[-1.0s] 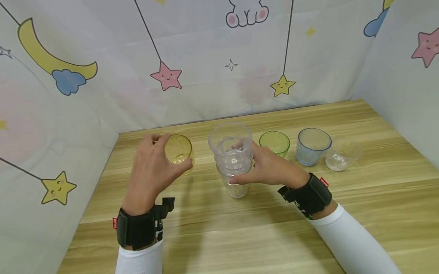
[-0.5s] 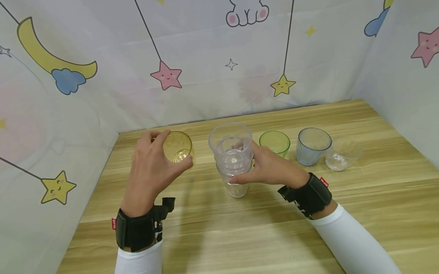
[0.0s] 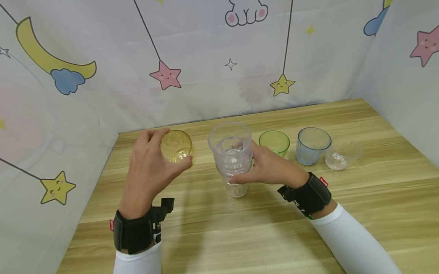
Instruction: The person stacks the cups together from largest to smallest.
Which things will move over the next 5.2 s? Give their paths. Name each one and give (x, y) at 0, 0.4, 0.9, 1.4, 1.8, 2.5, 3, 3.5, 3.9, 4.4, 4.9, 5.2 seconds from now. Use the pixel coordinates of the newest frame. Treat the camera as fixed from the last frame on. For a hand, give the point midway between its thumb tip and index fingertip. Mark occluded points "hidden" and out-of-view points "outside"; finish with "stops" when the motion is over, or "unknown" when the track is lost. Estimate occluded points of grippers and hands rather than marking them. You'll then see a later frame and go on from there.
yellow translucent cup: (178, 148) (179, 147) (178, 145) (178, 144) (177, 143) (177, 141) (177, 139) (177, 137) (177, 136) (177, 134) stops
left hand: (177, 144) (178, 143) (178, 141) (178, 138) (176, 137) (175, 135) (176, 133) (174, 130) (172, 129) (170, 127) stops

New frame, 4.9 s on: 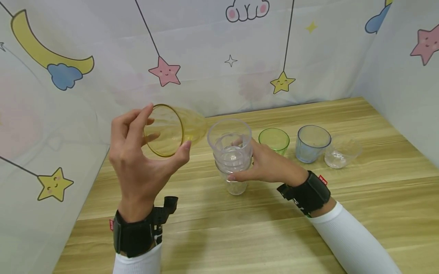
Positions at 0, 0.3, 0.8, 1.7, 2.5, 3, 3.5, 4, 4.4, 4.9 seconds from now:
yellow translucent cup: (176, 129) (178, 129) (181, 129) (194, 132) (207, 127) (225, 127) (235, 130) stops
left hand: (167, 125) (167, 125) (170, 126) (180, 128) (192, 124) (199, 122) (208, 123) (214, 124) (219, 125) (222, 126)

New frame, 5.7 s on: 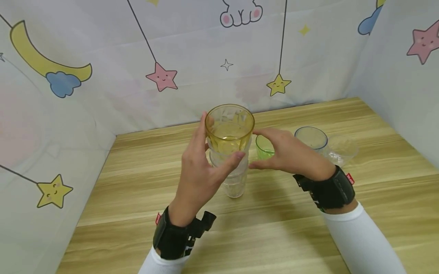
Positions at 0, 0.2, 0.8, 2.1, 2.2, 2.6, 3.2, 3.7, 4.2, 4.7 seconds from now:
left hand: (220, 133) (221, 132) (227, 137) (225, 145) (225, 145) (225, 146) (226, 147) (224, 150) stops
right hand: (245, 149) (249, 146) (254, 143) (259, 144) stops

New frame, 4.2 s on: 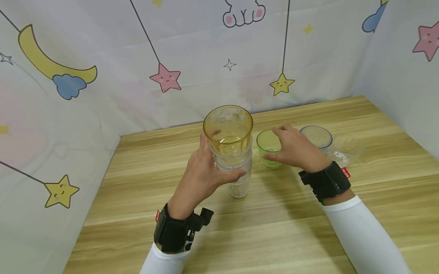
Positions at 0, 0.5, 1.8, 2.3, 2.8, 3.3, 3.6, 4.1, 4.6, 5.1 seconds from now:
green translucent cup: (271, 148) (270, 146) (268, 142) (267, 141) (268, 138) (269, 134) (270, 132) (272, 128) (274, 124) (278, 117)
right hand: (264, 143) (263, 141) (261, 136) (260, 135) (260, 134) (261, 129) (262, 127) (264, 125) (266, 121) (273, 113)

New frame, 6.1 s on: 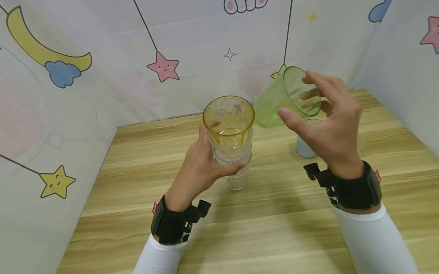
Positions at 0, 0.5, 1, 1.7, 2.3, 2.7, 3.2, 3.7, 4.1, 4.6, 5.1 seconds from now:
green translucent cup: (288, 98) (291, 91) (290, 85) (285, 87) (273, 92) (261, 89) (238, 97) (227, 110) stops
right hand: (289, 94) (298, 86) (305, 83) (304, 87) (291, 91) (273, 82) (248, 86) (250, 89) (252, 105) (249, 119) (257, 118)

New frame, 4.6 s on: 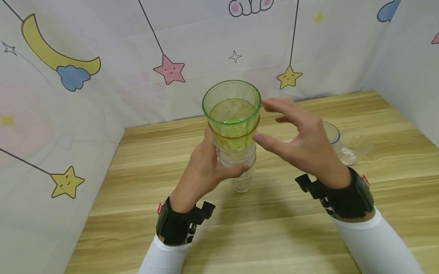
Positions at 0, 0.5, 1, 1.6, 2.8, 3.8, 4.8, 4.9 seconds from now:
right hand: (254, 122) (262, 120) (270, 121) (275, 122) (287, 123) (295, 125) (301, 131) (302, 131)

